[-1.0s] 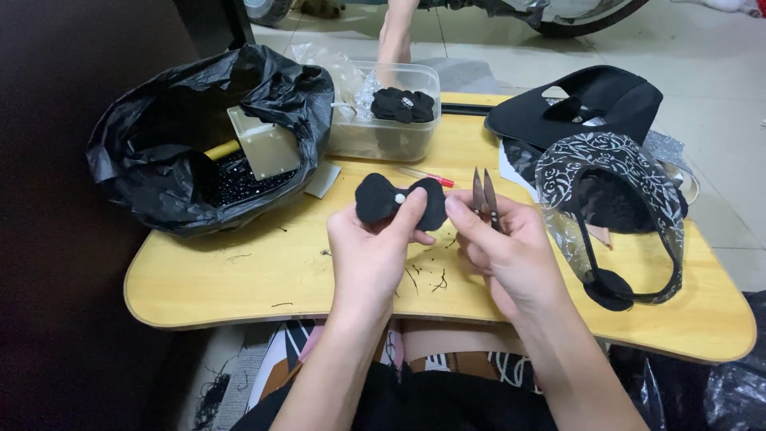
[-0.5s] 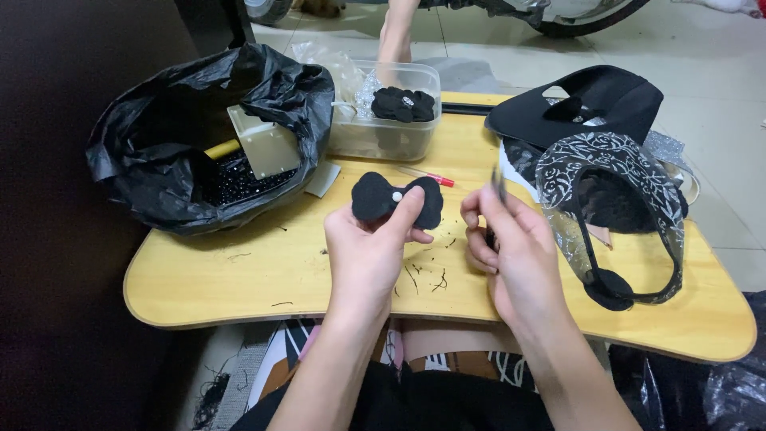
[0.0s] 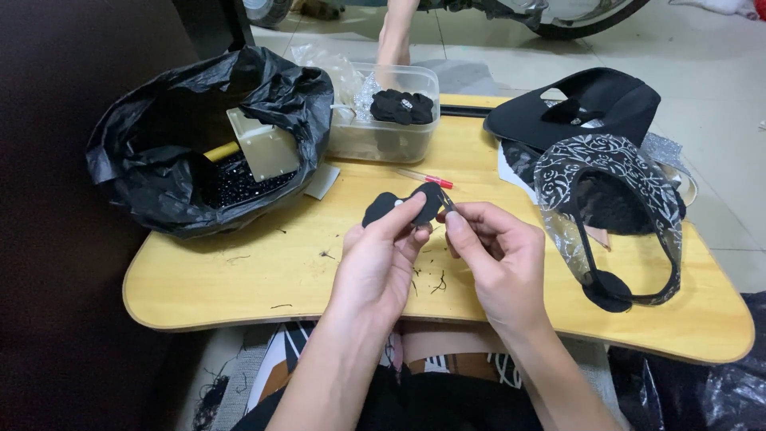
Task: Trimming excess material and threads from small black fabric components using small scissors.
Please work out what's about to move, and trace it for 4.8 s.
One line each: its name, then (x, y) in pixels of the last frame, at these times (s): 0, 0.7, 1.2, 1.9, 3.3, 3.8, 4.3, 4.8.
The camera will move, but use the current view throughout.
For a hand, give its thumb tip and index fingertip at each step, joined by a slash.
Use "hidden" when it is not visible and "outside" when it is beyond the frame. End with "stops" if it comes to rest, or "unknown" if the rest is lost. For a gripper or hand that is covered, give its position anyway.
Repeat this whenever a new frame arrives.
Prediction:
black fabric bow with pearl: (403, 208) (411, 210) (418, 211) (420, 219) (417, 200) (418, 202) (428, 210) (423, 222)
small black thread snips: (456, 218) (464, 208) (474, 201) (469, 231) (472, 205) (479, 204) (476, 207) (481, 253)
left hand: (427, 194)/(417, 201) (436, 197)/(430, 204) (442, 200)/(436, 203) (439, 216)/(428, 215) (432, 196)/(424, 217) (434, 193)/(420, 214) (442, 201)/(428, 217) (439, 221)/(425, 232)
right hand: (447, 215)/(437, 217) (463, 206)/(451, 221) (472, 202)/(456, 216) (469, 216)/(450, 232) (477, 206)/(457, 211) (479, 204)/(465, 220) (482, 203)/(463, 223) (474, 224)/(452, 245)

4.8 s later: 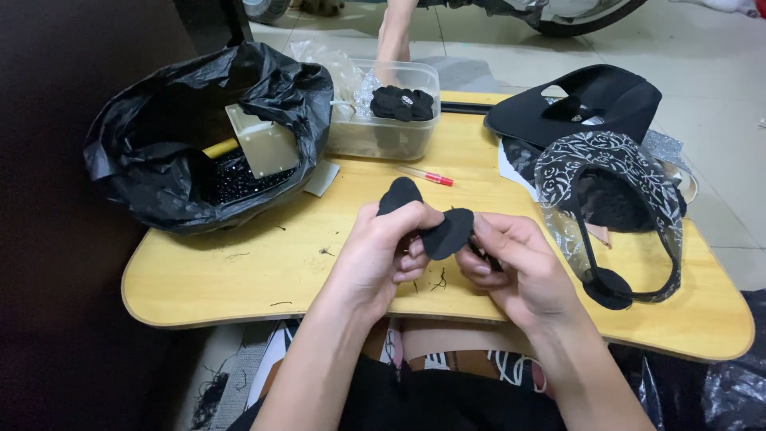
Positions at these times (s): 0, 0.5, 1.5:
black fabric bow with pearl: (425, 220) (418, 224) (382, 192)
small black thread snips: (483, 251) (471, 242) (507, 183)
left hand: (442, 219)/(427, 230) (432, 225)/(411, 229) (392, 187)/(399, 204)
right hand: (477, 222)/(454, 243) (472, 225)/(459, 255) (484, 191)/(500, 198)

